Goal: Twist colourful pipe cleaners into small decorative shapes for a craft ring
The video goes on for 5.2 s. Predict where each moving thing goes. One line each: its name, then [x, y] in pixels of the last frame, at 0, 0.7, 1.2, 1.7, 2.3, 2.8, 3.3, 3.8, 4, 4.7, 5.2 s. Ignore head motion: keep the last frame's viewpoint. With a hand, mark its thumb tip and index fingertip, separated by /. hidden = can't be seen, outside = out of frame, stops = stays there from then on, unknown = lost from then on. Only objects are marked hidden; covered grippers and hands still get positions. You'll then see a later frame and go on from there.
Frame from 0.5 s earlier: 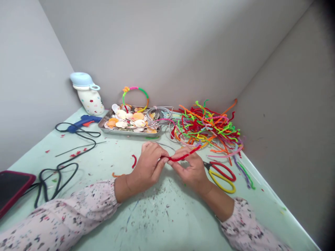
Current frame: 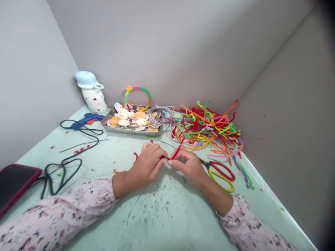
red pipe cleaner wound on thin wire: [172, 158] [169, 158] [169, 159] [167, 154] [168, 155] [167, 155] [167, 157] [167, 158] [167, 159] [166, 158] [163, 161]
right hand: [169, 161]/[172, 163] [171, 160]/[173, 163] [171, 159]/[173, 164] [171, 158]/[173, 154] [170, 159]/[169, 157] [170, 159]/[168, 156] [170, 158]/[170, 157] [171, 161]/[169, 159] [172, 160]/[170, 160] [175, 157]/[171, 156] [172, 156]/[169, 156]

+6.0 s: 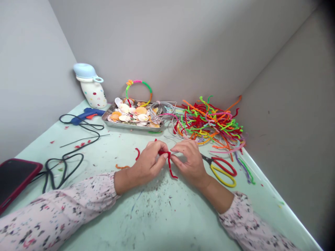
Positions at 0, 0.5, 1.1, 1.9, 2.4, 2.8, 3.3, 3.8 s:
red pipe cleaner wound on thin wire: [169, 156] [170, 157] [172, 153] [172, 152] [173, 149] [171, 148] [171, 149] [170, 151]

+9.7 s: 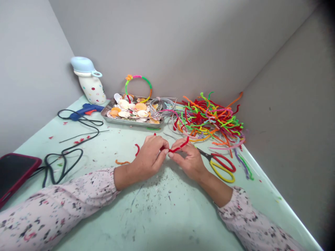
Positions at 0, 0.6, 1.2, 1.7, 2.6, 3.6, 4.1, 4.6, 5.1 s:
right hand: [170, 154]/[171, 153] [172, 152]/[171, 151] [171, 151]/[172, 155] [173, 149]/[174, 154] [171, 151]/[172, 147] [170, 151]/[171, 149] [174, 149]/[172, 150] stops

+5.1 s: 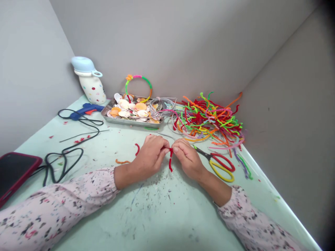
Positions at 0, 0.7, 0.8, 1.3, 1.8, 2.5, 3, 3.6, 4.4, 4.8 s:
right hand: [175, 148]/[172, 155] [175, 146]/[173, 148] [175, 146]/[173, 148] [174, 147]/[172, 148] [172, 149]/[172, 146] [171, 149]/[171, 147] [171, 148]/[173, 150] [174, 147]/[174, 152] [171, 150]/[172, 146] [171, 150]/[172, 146]

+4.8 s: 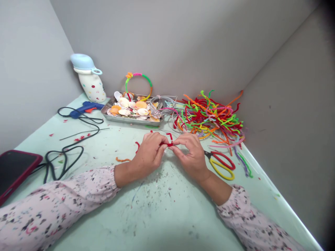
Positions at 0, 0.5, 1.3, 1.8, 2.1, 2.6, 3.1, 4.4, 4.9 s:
right hand: [172, 148]/[172, 144] [171, 148]/[172, 146] [173, 146]/[172, 149] [175, 145]/[172, 151] [176, 144]/[173, 149] [173, 146]/[173, 150] [173, 146]/[172, 148] [171, 147]/[170, 145] [169, 148]/[172, 148]

